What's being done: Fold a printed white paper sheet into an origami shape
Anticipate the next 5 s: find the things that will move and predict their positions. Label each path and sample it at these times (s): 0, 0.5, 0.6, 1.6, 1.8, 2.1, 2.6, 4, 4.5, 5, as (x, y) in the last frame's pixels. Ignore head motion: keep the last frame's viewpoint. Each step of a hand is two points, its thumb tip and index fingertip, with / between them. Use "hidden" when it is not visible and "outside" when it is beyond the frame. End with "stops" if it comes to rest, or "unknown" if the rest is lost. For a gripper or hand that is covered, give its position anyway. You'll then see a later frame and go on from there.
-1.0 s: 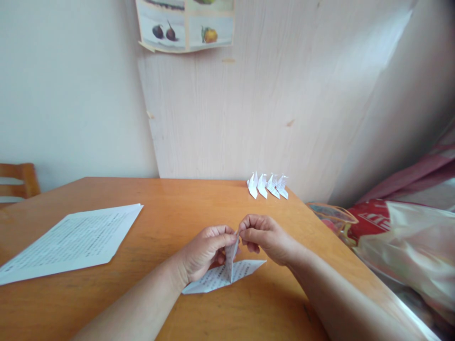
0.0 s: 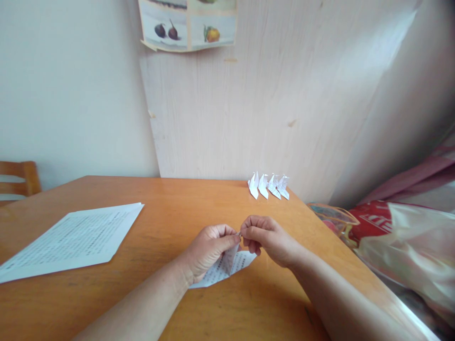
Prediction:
right hand: (243, 235)/(244, 237) (240, 234)/(242, 238) (240, 234)/(242, 238) (241, 228)/(242, 231) (236, 236)/(238, 238) (236, 236)/(240, 239) (239, 232)/(240, 234) (243, 234)/(239, 228) (243, 236)/(240, 232) (243, 235)/(242, 233)

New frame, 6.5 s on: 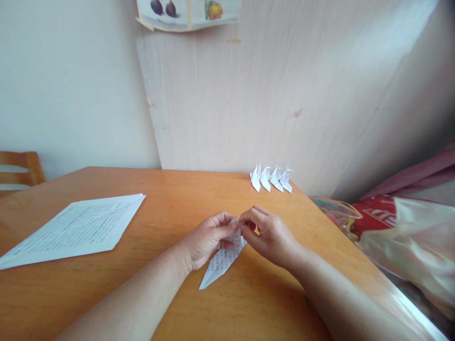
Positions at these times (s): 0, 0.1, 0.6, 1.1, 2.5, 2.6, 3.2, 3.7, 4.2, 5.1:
right hand: (246, 227)/(242, 229) (245, 227)/(241, 229) (253, 221)/(245, 220) (243, 229)/(240, 220) (245, 225)/(242, 220) (244, 225)/(241, 222) (243, 223)/(245, 229) (244, 224)/(245, 225) (246, 222)/(245, 225) (246, 223)/(240, 220)

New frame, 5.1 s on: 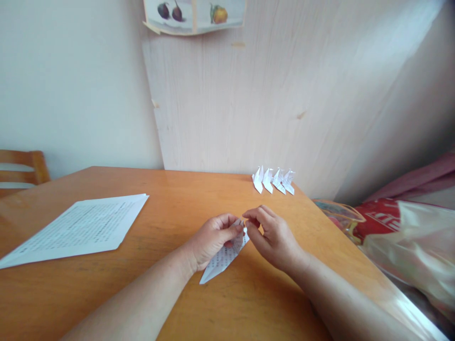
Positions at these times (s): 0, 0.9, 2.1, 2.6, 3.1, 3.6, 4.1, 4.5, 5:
right hand: (250, 224)/(244, 222) (248, 224)/(246, 224) (248, 227)/(245, 230) (248, 225)/(246, 229) (249, 224)/(247, 230) (252, 217)/(249, 222) (250, 223)/(242, 217) (247, 226)/(243, 225) (246, 226)/(245, 229)

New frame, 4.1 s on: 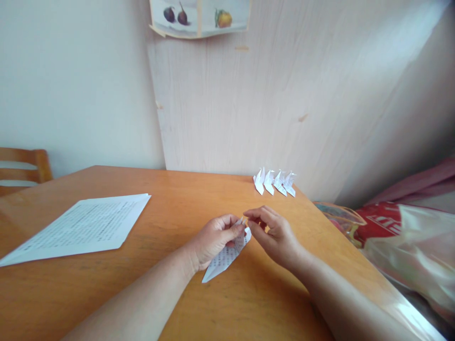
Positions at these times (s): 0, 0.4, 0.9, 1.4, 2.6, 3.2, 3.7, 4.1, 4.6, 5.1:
folded printed paper crane: (231, 249) (231, 251) (231, 251) (231, 251) (232, 249) (233, 246) (240, 238) (238, 244) (240, 250) (238, 250)
left hand: (248, 227)/(243, 232) (248, 228)/(243, 230) (249, 227)/(242, 231) (248, 225)/(241, 231) (246, 225)/(242, 229) (240, 227)/(242, 222) (240, 237)/(236, 222) (235, 233)/(238, 231) (242, 233)/(241, 229) (241, 225)/(236, 232)
right hand: (252, 224)/(245, 218) (249, 227)/(245, 226) (248, 227)/(247, 230) (248, 227)/(248, 231) (252, 223)/(250, 231) (244, 244)/(244, 242) (247, 237)/(255, 239) (245, 241)/(252, 244) (245, 231)/(246, 232) (244, 232)/(245, 235)

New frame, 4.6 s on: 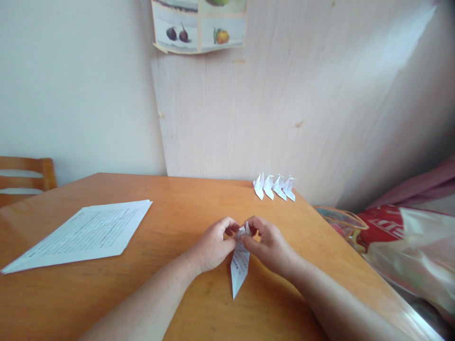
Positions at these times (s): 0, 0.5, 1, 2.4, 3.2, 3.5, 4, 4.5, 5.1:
left hand: (242, 238)/(241, 235) (240, 230)/(236, 237) (239, 231)/(240, 235) (234, 230)/(236, 233) (236, 230)/(236, 235) (235, 229)/(237, 232) (237, 228)/(239, 232) (236, 226)/(237, 232) (226, 225)/(234, 224)
right hand: (245, 237)/(246, 237) (244, 237)/(245, 240) (244, 233)/(243, 228) (242, 234)/(243, 232) (242, 235)/(242, 231) (244, 235)/(242, 230) (243, 234)/(242, 231) (243, 235)/(247, 236) (245, 236)/(249, 239)

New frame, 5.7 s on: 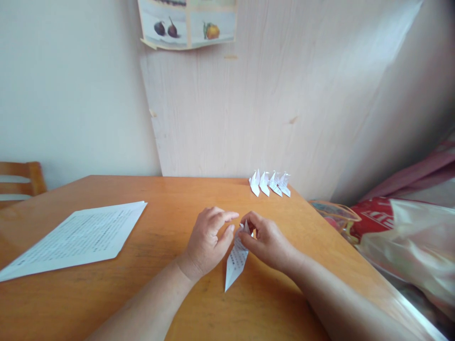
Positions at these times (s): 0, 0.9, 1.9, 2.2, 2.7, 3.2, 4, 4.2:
left hand: (230, 227)/(239, 219) (231, 230)/(236, 227) (240, 236)/(241, 243) (240, 235)/(243, 242) (238, 236)/(242, 236) (235, 237)/(232, 248) (235, 238)/(229, 249) (235, 239)/(234, 245)
right hand: (244, 233)/(245, 233) (243, 234)/(242, 231) (249, 237)/(253, 240) (249, 237)/(252, 241) (249, 238)/(251, 241) (252, 240)/(254, 245) (240, 257)/(239, 235) (239, 260)/(235, 231)

